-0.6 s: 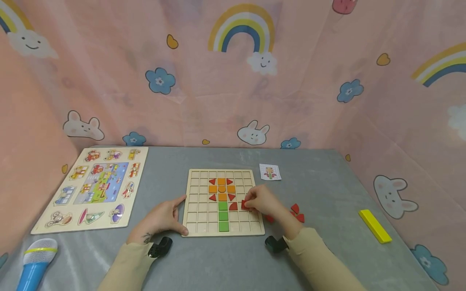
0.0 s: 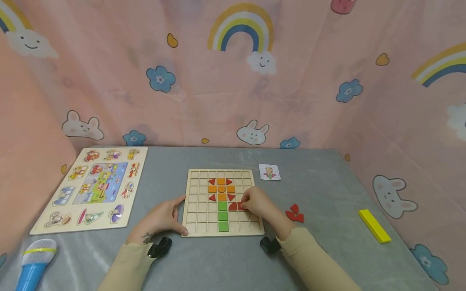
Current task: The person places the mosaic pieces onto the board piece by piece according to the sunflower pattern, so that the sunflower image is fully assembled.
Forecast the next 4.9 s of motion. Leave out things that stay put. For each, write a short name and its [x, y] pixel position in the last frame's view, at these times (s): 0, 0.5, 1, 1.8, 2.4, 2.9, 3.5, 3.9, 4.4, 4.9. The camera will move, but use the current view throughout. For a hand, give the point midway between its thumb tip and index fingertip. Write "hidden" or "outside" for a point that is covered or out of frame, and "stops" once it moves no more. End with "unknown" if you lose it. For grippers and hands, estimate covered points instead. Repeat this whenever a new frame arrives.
red quarter-circle mosaic piece: [269, 218] [268, 217] [268, 213] [234, 215] stops
red quarter-circle mosaic piece: [295, 209] [295, 209] [295, 209] [295, 209] [295, 209] [295, 209] [295, 209] [294, 208] [246, 193] [213, 205]
right hand: [248, 204] [274, 215] [272, 214] [239, 213] [239, 212] [239, 213] [296, 198] [300, 208] [251, 191] [217, 203]

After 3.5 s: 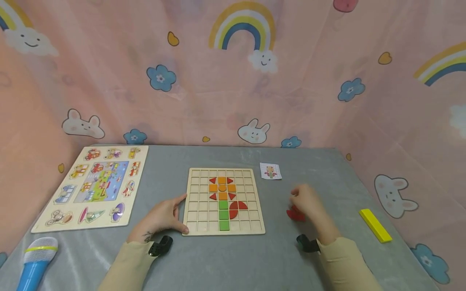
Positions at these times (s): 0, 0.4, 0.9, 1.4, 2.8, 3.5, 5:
red quarter-circle mosaic piece: [294, 208] [295, 207] [247, 192] [214, 204] stops
red quarter-circle mosaic piece: [291, 214] [291, 214] [291, 214] [291, 214] [291, 214] [248, 195] [203, 206]
right hand: [297, 198] [301, 208] [252, 190] [218, 202] [292, 210] [252, 195] [263, 188]

